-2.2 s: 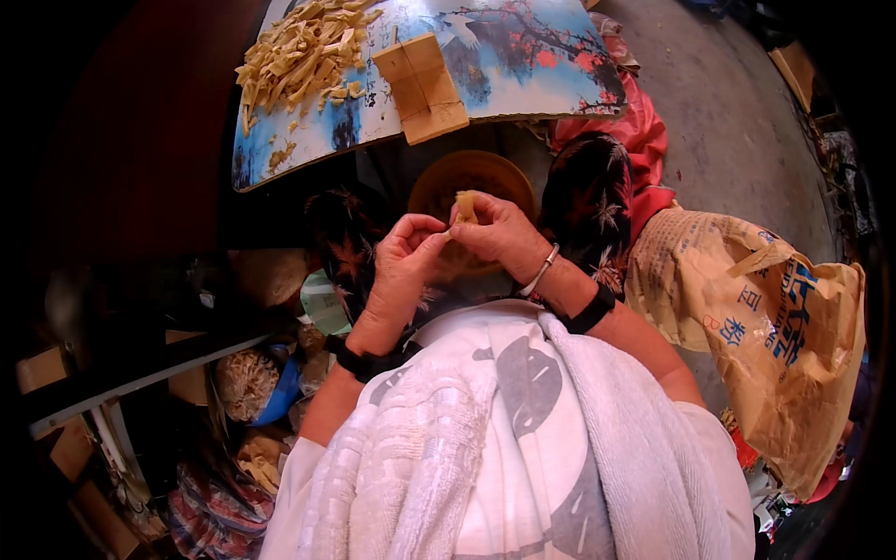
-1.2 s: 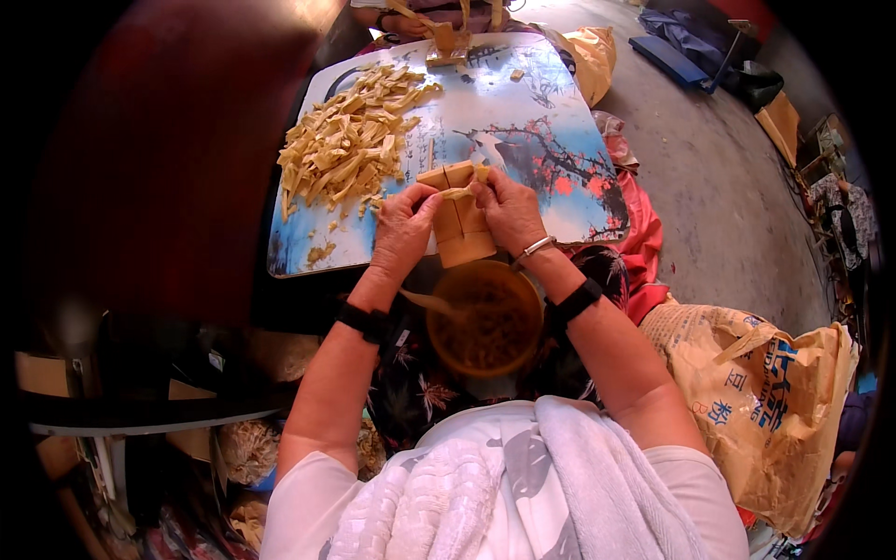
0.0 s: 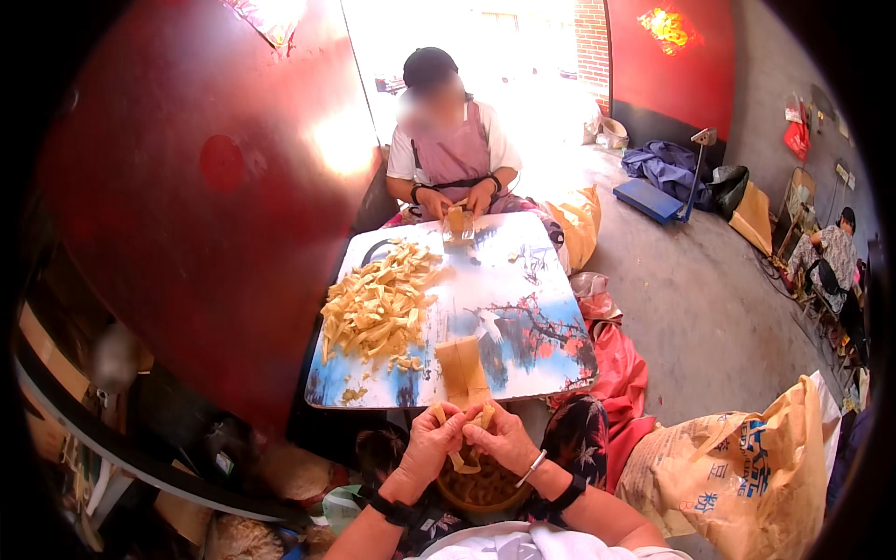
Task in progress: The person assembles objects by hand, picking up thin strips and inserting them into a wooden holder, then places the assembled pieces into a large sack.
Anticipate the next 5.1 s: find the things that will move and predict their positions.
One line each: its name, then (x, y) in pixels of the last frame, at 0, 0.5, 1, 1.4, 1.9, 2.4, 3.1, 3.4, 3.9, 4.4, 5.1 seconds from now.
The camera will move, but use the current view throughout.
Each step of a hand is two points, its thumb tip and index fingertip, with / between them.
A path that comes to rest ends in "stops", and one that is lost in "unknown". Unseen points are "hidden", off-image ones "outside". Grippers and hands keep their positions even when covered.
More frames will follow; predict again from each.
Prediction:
bundle of yellow tofu-skin strips: (463, 424) (462, 444) (468, 444) (457, 438) (478, 403) (475, 441) (477, 480) (489, 470) (474, 465) stops
left hand: (460, 414)/(461, 416) (460, 435)/(462, 441) (466, 435)/(468, 440) (457, 412)/(457, 413) (437, 400)/(453, 401) (477, 448)/(478, 448) (479, 480)/(484, 479) (476, 469)/(487, 461) (469, 466)/(476, 454) (465, 461)/(465, 457) (468, 457)/(464, 457)
right hand: (468, 427)/(469, 420) (464, 455)/(469, 452) (472, 446)/(474, 445) (492, 390)/(487, 400) (503, 388)/(493, 392) (468, 448)/(462, 436) (474, 494)/(476, 492) (493, 453)/(487, 460) (478, 459)/(476, 459) (476, 463)/(471, 466) (481, 468)/(481, 463)

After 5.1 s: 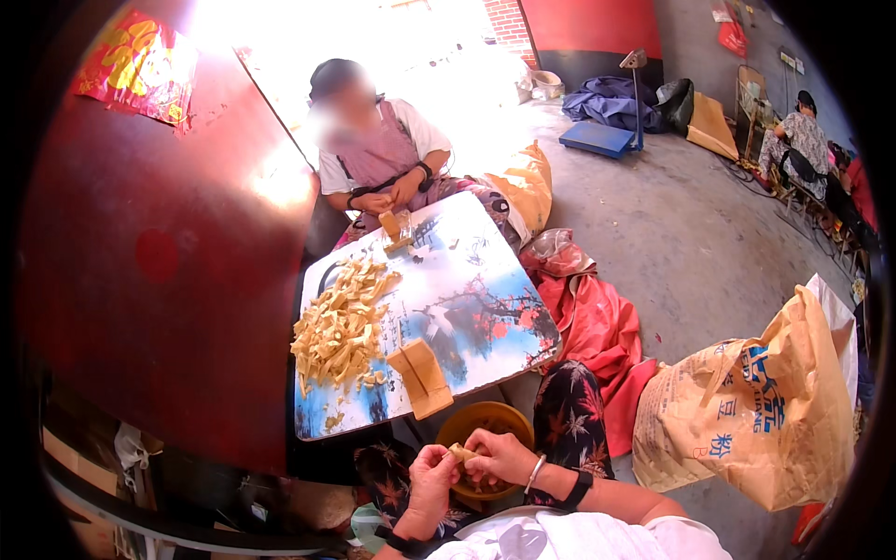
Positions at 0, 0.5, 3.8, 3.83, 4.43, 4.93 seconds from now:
bundle of yellow tofu-skin strips: (461, 454) (441, 442) (419, 360) (420, 361) (431, 407) (456, 464)
left hand: (454, 452)/(450, 453) (448, 454)/(451, 444) (406, 368)/(407, 372) (407, 369)/(408, 373) (408, 405)/(418, 403) (449, 456)/(463, 457)
right hand: (467, 461)/(468, 456) (460, 468)/(460, 462) (431, 352)/(434, 349) (431, 353)/(435, 350) (450, 409)/(456, 398) (455, 478)/(451, 472)

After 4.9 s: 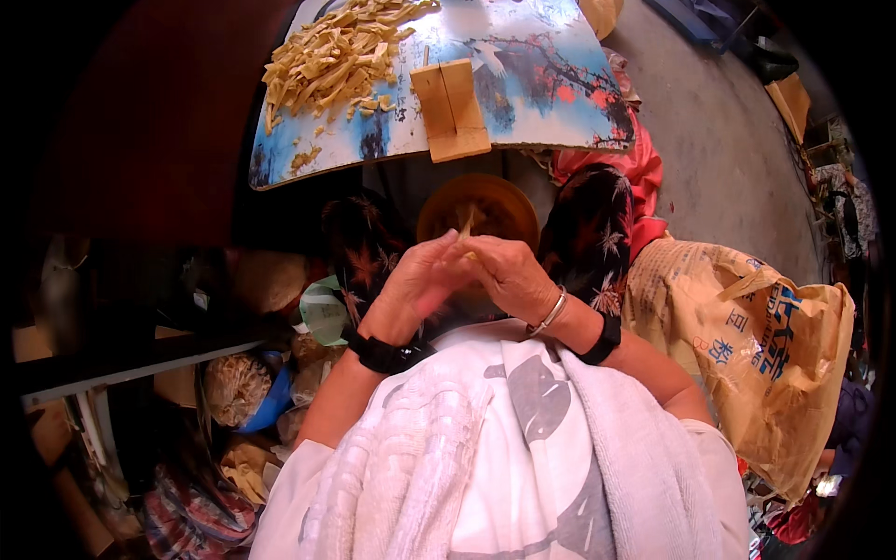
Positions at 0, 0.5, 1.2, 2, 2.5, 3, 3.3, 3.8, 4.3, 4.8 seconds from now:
bundle of yellow tofu-skin strips: (465, 241) (476, 250) (468, 250) (462, 230) (463, 221) (483, 234) (491, 220) (475, 205) (449, 97) (448, 136)
left hand: (455, 227)/(471, 234) (454, 242)/(469, 221) (459, 245)/(467, 224) (442, 218)/(449, 224) (458, 231)/(466, 220) (478, 242)/(484, 245) (469, 238)/(467, 249) (452, 217)/(455, 223) (426, 98)/(423, 108) (418, 130)/(432, 132)
right hand: (464, 259)/(460, 250) (487, 231)/(481, 235) (469, 243)/(459, 243) (483, 239)/(487, 241) (483, 234)/(489, 233) (481, 213)/(479, 215) (476, 229)/(478, 236) (488, 190)/(482, 192) (470, 89)/(479, 87) (473, 158)/(482, 149)

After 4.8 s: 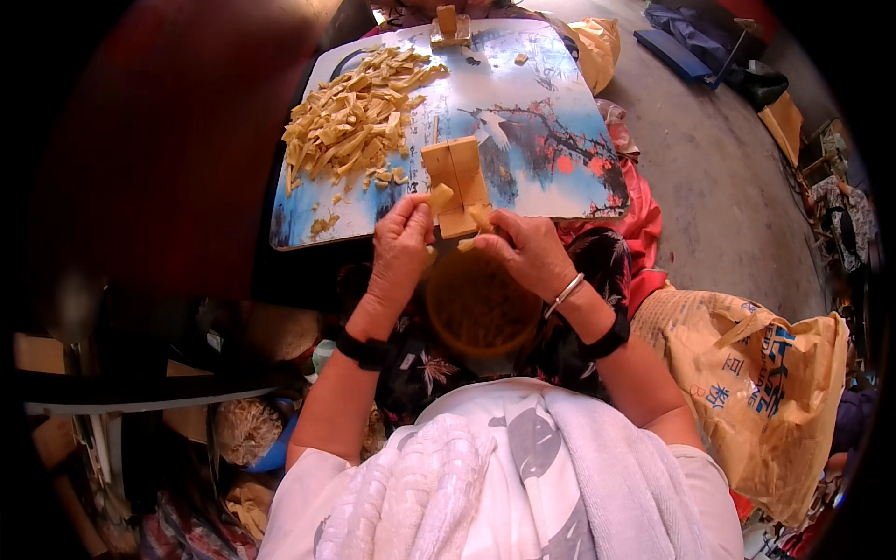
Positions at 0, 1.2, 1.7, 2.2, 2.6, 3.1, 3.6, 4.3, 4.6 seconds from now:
bundle of yellow tofu-skin strips: (456, 210) (487, 312) (480, 301) (483, 290) (467, 289) (487, 283) (484, 305) (455, 170) (461, 166)
left hand: (429, 205)/(442, 206) (468, 314)/(471, 308) (474, 305)/(469, 299) (472, 300)/(472, 299) (450, 288)/(455, 282) (479, 308)/(480, 305) (465, 314)/(470, 322) (432, 177)/(428, 179) (428, 175)/(425, 178)
right hand: (479, 232)/(488, 222) (490, 292)/(492, 297) (484, 303)/(483, 293) (486, 296)/(479, 293) (490, 308)/(496, 304) (473, 307)/(482, 291) (487, 282)/(491, 282) (476, 160)/(483, 163) (475, 167)/(483, 164)

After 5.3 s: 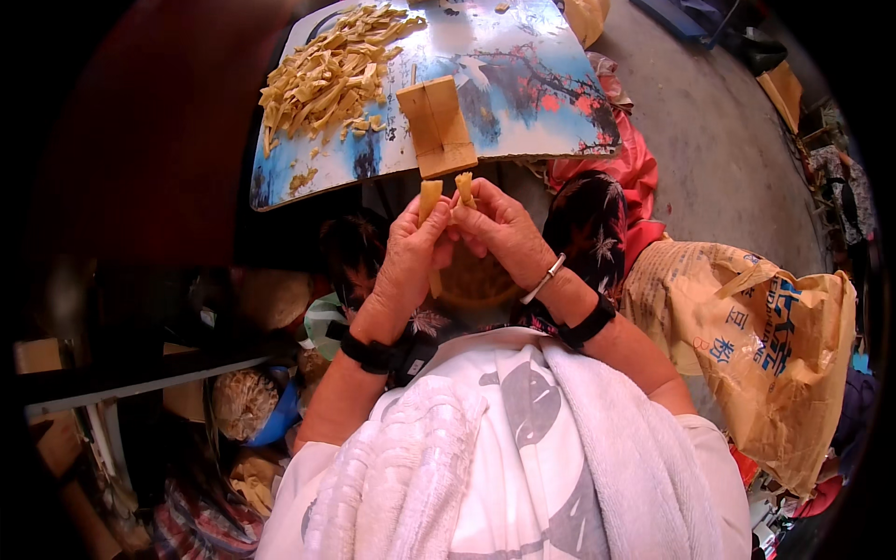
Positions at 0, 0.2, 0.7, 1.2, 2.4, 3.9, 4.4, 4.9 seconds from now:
bundle of yellow tofu-skin strips: (442, 200) (441, 215) (444, 233) (434, 252) (466, 247) (308, 84) (316, 100) (311, 75)
left hand: (447, 203)/(452, 209) (450, 218)/(453, 221) (448, 233)/(448, 233) (400, 232)/(437, 235) (450, 258)/(457, 265) (312, 100)/(322, 98) (317, 116)/(327, 116) (287, 110)/(288, 103)
right hand: (458, 206)/(453, 204) (461, 216)/(459, 217) (474, 225)/(467, 228) (482, 227)/(474, 228) (471, 240)/(466, 227) (486, 239)/(478, 236) (479, 246)/(472, 247) (577, 197)/(569, 196)

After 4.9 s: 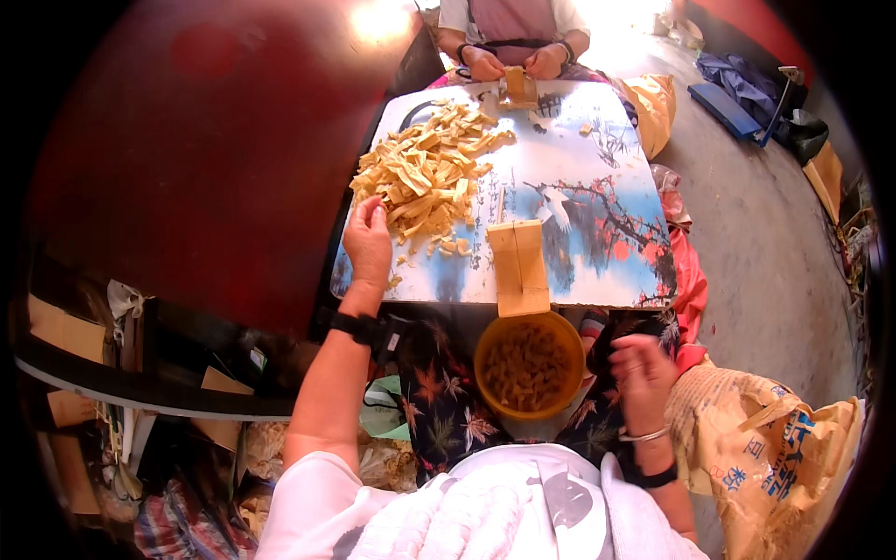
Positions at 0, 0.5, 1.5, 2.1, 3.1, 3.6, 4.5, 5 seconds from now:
red fabric cover: (689, 294) (689, 294) (660, 287) (670, 294) (706, 310) (664, 301) (670, 291) (672, 287)
left hand: (379, 206)/(381, 198) (416, 189)/(416, 184) (372, 249)/(363, 229) (369, 251)/(362, 236) (376, 248)/(369, 236) (375, 254)/(367, 237) (369, 244)/(359, 241) (378, 249)/(365, 237)
right hand: (629, 347)/(621, 346) (681, 370)/(675, 367) (662, 289)/(660, 303) (671, 310)/(676, 323) (759, 326)/(757, 315) (657, 375)/(657, 375) (651, 318)/(651, 312) (633, 306)/(633, 305)

